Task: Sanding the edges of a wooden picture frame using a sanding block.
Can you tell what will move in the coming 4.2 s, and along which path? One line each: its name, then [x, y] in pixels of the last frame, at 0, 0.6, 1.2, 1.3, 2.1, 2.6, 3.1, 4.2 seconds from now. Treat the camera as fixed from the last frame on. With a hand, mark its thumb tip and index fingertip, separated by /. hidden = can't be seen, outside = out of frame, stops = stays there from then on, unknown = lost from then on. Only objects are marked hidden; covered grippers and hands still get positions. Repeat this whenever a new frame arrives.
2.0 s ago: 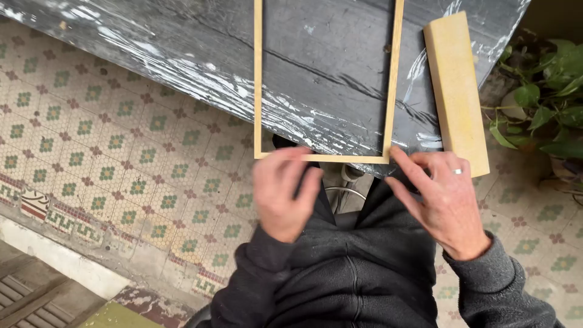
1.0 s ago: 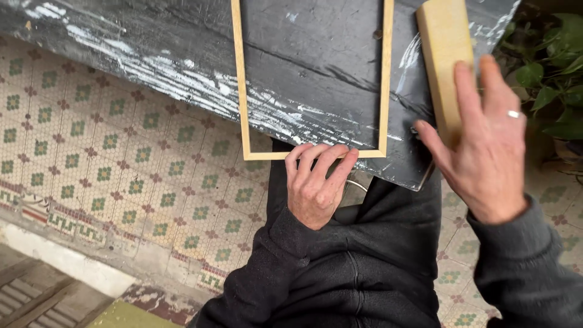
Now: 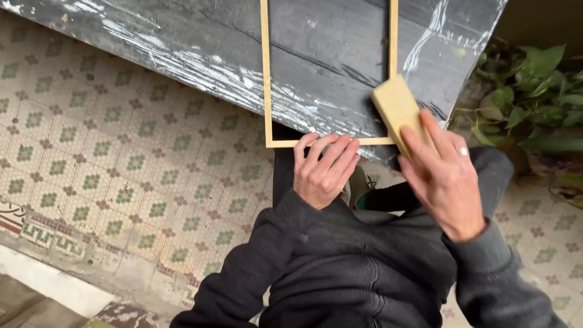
rectangular wooden picture frame: [330, 56] [337, 61] [338, 60] [338, 53] [337, 52] [341, 55] [341, 54] [340, 50]
pale yellow sanding block: [411, 135] [415, 137] [401, 143] [422, 143] [408, 149] [407, 133] [422, 122] [432, 138]
right hand: [405, 162]/[406, 129] [407, 167]/[406, 134] [395, 177]/[394, 144] [420, 173]/[417, 140] [401, 180]/[397, 148] [401, 162]/[402, 132] [413, 149]/[418, 117] [426, 162]/[428, 134]

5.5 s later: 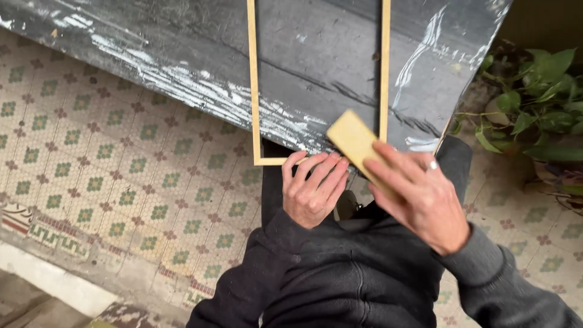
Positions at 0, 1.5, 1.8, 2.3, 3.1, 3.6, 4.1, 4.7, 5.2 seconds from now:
rectangular wooden picture frame: [319, 70] [318, 73] [319, 76] [319, 73] [316, 74] [318, 72] [317, 66] [316, 62] [327, 82]
pale yellow sanding block: [377, 164] [399, 152] [391, 144] [390, 151] [381, 157] [399, 140] [405, 161] [496, 183] [495, 185]
left hand: [343, 171]/[343, 159] [344, 174]/[343, 162] [343, 177]/[343, 164] [343, 175]/[344, 160] [340, 174]/[341, 160] [342, 170]/[342, 157] [341, 171]/[342, 157] [384, 117]/[355, 83] [307, 165]/[316, 143]
right hand: [374, 191]/[370, 160] [398, 178]/[397, 148] [389, 174]/[389, 143] [387, 180]/[386, 148] [380, 187]/[378, 155] [398, 168]/[398, 136] [406, 184]/[403, 156] [483, 202]/[510, 175] [483, 197]/[513, 163]

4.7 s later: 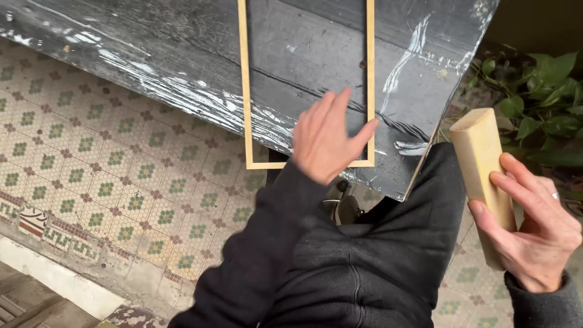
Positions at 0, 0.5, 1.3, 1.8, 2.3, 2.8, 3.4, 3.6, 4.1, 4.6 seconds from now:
rectangular wooden picture frame: [308, 71] [319, 90] [316, 91] [310, 99] [309, 96] [304, 93] [308, 95] [311, 90] [319, 92] [314, 95]
pale yellow sanding block: [485, 187] [482, 188] [414, 153] [412, 162] [403, 180] [385, 175] [395, 180] [386, 162] [412, 153] [418, 169]
left hand: [374, 123]/[346, 90] [301, 170]/[309, 149] [352, 184]/[359, 166] [348, 180]/[355, 167] [347, 182]/[355, 167] stops
right hand: [473, 206]/[498, 179] [471, 201]/[499, 167] [406, 191]/[404, 158] [403, 194]/[402, 161] [405, 201]/[407, 171] [395, 201]/[396, 171] [404, 202]/[404, 171] [393, 198]/[394, 168] [401, 190]/[404, 159] [410, 194]/[414, 166]

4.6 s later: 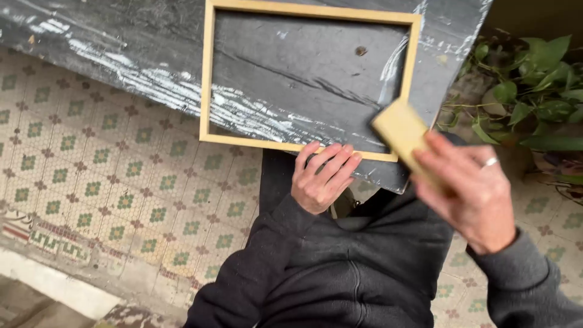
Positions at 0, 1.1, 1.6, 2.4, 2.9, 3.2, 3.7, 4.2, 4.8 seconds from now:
pale yellow sanding block: [420, 152] [402, 164] [385, 161] [393, 157] [416, 152] [406, 151] [419, 155] [401, 172] [413, 159]
right hand: [412, 178]/[416, 149] [406, 186]/[408, 154] [395, 186]/[396, 155] [388, 180]/[398, 151] [396, 175]/[404, 145] [393, 178]/[399, 148] [405, 181]/[409, 151] [398, 190]/[402, 161] [405, 182]/[410, 153]

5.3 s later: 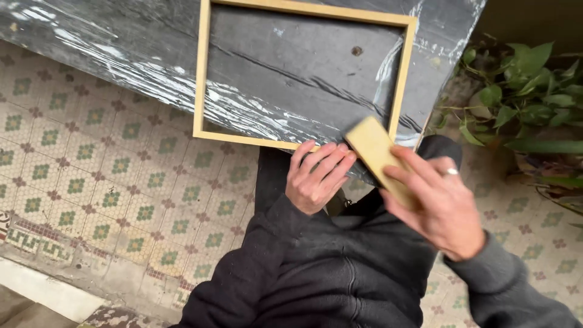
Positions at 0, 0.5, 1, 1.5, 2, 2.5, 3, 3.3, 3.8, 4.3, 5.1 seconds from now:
rectangular wooden picture frame: [304, 77] [303, 73] [312, 78] [313, 76] [318, 79] [322, 76] [342, 65] [345, 61] [330, 79] [334, 75] [333, 73]
pale yellow sanding block: [388, 168] [388, 163] [407, 152] [464, 188] [474, 214] [473, 218] [492, 220] [458, 197] [400, 153] [393, 165] [387, 169]
left hand: [345, 170]/[353, 151] [345, 170]/[353, 152] [345, 175]/[350, 155] [359, 183]/[353, 156] [380, 200]/[376, 164] [414, 184]/[414, 141] [345, 176]/[359, 150] [331, 177]/[345, 150] [349, 176]/[348, 161] stops
right hand: [395, 188]/[403, 164] [394, 188]/[401, 159] [395, 187]/[400, 157] [451, 206]/[471, 177] [461, 227]/[481, 201] [462, 231]/[486, 207] [488, 228]/[508, 203] [458, 217]/[472, 165] [398, 196]/[393, 168] [394, 204]/[387, 176] [390, 200]/[385, 174]

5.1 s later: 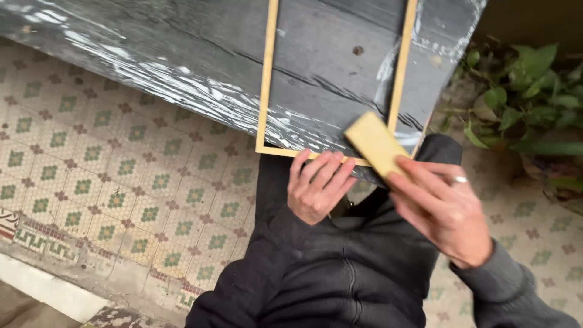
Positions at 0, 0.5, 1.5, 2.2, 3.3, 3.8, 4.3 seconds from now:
pale yellow sanding block: [390, 164] [373, 159] [403, 146] [378, 159] [389, 139] [405, 149] [388, 170]
right hand: [393, 196]/[387, 169] [389, 193]/[384, 163] [399, 190]/[396, 162] [394, 191]/[388, 161] [394, 177]/[395, 150] [405, 190]/[398, 162] [391, 201]/[386, 174]

